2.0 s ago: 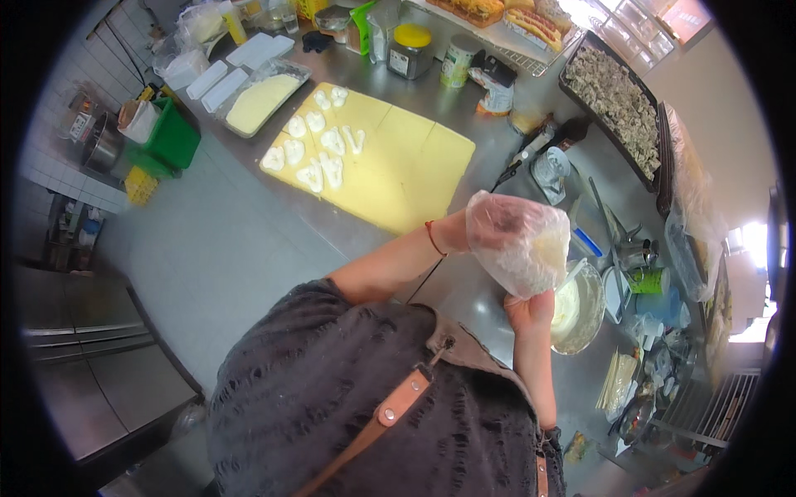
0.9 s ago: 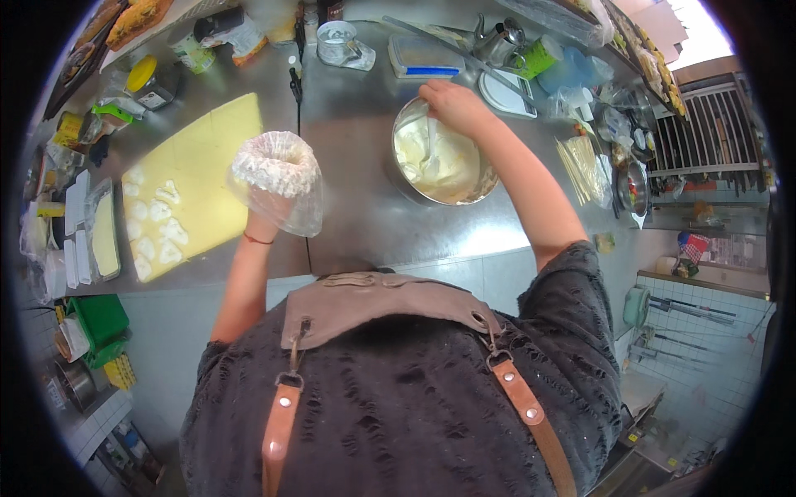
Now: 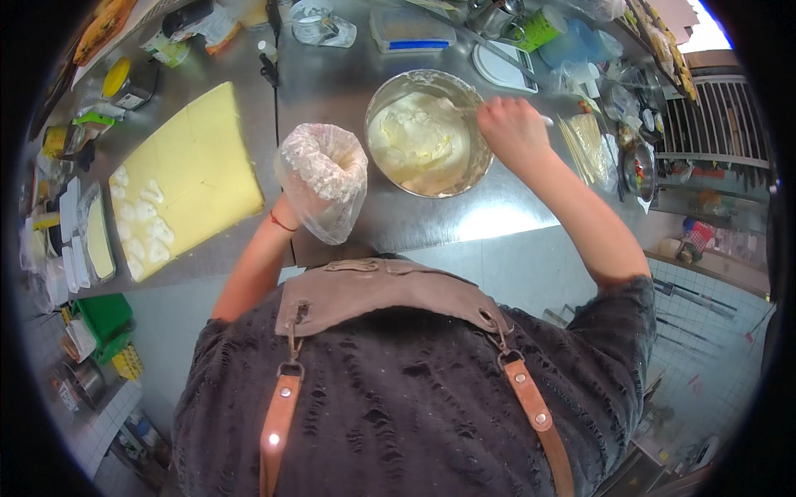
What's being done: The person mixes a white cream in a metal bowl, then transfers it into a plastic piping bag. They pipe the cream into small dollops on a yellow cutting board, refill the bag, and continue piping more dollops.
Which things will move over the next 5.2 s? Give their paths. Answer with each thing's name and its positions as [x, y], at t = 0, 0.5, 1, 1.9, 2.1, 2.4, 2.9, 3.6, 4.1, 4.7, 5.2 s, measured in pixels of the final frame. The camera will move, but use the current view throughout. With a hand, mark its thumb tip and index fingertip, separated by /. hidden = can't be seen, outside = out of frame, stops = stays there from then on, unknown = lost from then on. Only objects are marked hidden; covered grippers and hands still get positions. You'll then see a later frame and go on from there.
clear plastic piping bag: [323, 176] [361, 188] [333, 186] [354, 154] [346, 136] [326, 133] [344, 168] [330, 197] [376, 205] [341, 206] [364, 163]
white spatula: [465, 113] [432, 132] [440, 144] [408, 136] [383, 150] [356, 176] [363, 165] [457, 104] [437, 122] [450, 131] [454, 114]
left hand: [354, 167]/[352, 163] [390, 185]/[386, 178] [366, 180]/[368, 172] [402, 159]/[380, 119] [392, 145]/[361, 110] [375, 144]/[348, 114] [386, 187]/[363, 129] [350, 216]/[351, 159] [383, 235]/[396, 176] [349, 207]/[369, 174] [408, 177]/[385, 118]
right hand: [492, 124]/[493, 124] [446, 139]/[455, 136] [480, 141]/[486, 137] [454, 143]/[479, 143] [424, 170]/[433, 166] [421, 192]/[404, 165] [433, 126]/[424, 119] [503, 105]/[501, 105] [460, 135]/[467, 135] [487, 135]/[486, 128] [526, 124]/[530, 113]

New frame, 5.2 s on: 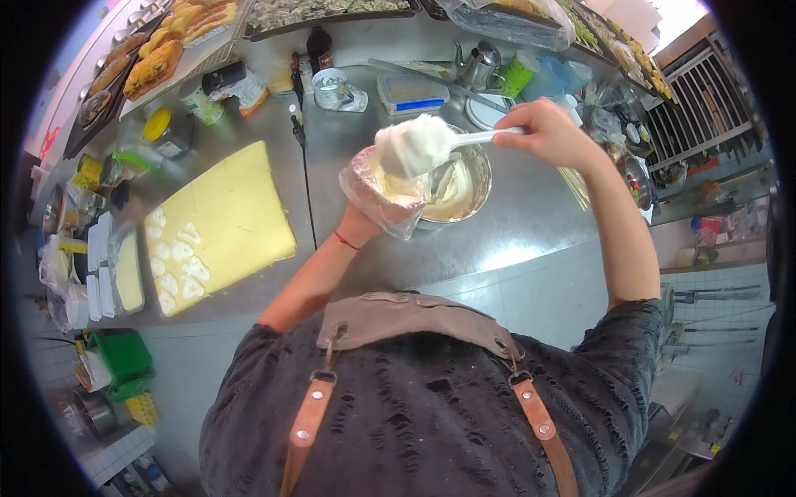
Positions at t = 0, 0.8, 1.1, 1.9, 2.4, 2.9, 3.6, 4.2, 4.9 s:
clear plastic piping bag: [387, 191] [341, 171] [360, 186] [363, 230] [401, 235] [383, 229] [370, 160] [334, 177] [195, 299]
white spatula: [448, 142] [388, 174] [383, 163] [443, 156] [437, 170] [457, 168] [397, 148] [463, 135] [428, 145]
left hand: [421, 200]/[400, 156] [379, 177]/[345, 147] [398, 209]/[363, 153] [378, 269]/[366, 197] [411, 261]/[409, 207] [398, 268]/[387, 193] [411, 172]/[376, 135] [374, 188]/[315, 150] [219, 299]/[169, 282]
right hand: [500, 140]/[503, 133] [446, 170]/[421, 154] [429, 128]/[417, 125] [466, 136]/[464, 131] [451, 176]/[454, 176] [491, 162]/[488, 159] [434, 165]/[437, 156] [507, 122]/[502, 119] [276, 48]/[263, 79]

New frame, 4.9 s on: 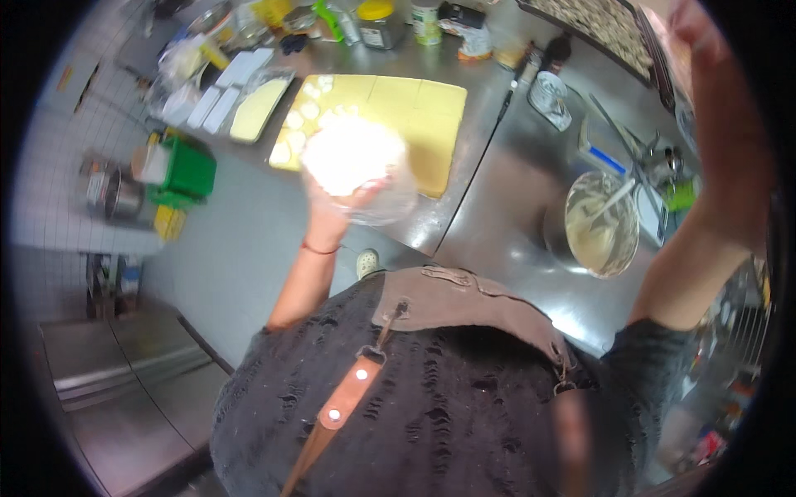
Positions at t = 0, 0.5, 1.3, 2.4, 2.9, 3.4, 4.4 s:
clear plastic piping bag: [357, 165] [203, 146] [205, 140] [216, 154] [209, 151] [202, 147] [269, 119]
left hand: [386, 183]/[339, 132] [201, 150]/[188, 124] [200, 142]/[199, 119] [207, 160]/[204, 129] [202, 160]/[201, 125] [205, 157]/[198, 123] [260, 153]/[266, 119]
right hand: [712, 111]/[666, 93] [190, 178]/[210, 163] [119, 234]/[105, 219] [100, 218]/[90, 213] [116, 202]/[105, 206] [111, 212]/[119, 203] [308, 90]/[308, 81]

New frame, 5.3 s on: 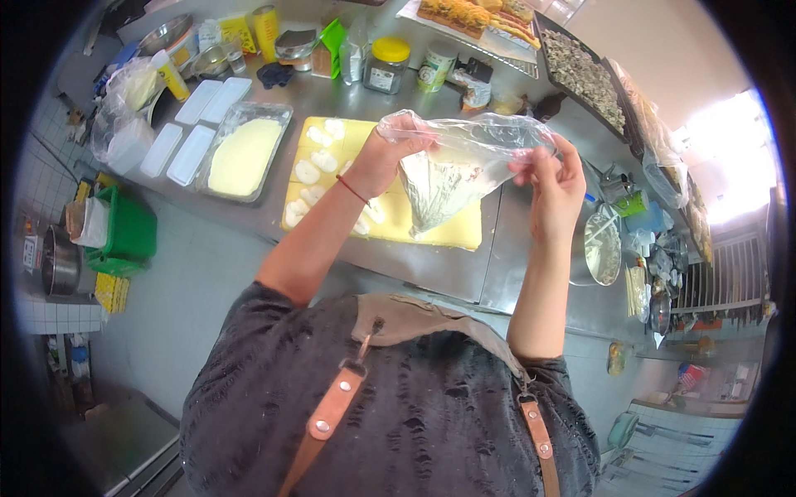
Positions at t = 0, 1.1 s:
left hand: [425, 142]/[432, 136] [450, 165]/[452, 130]
right hand: [539, 147]/[541, 136] [459, 125]/[453, 127]

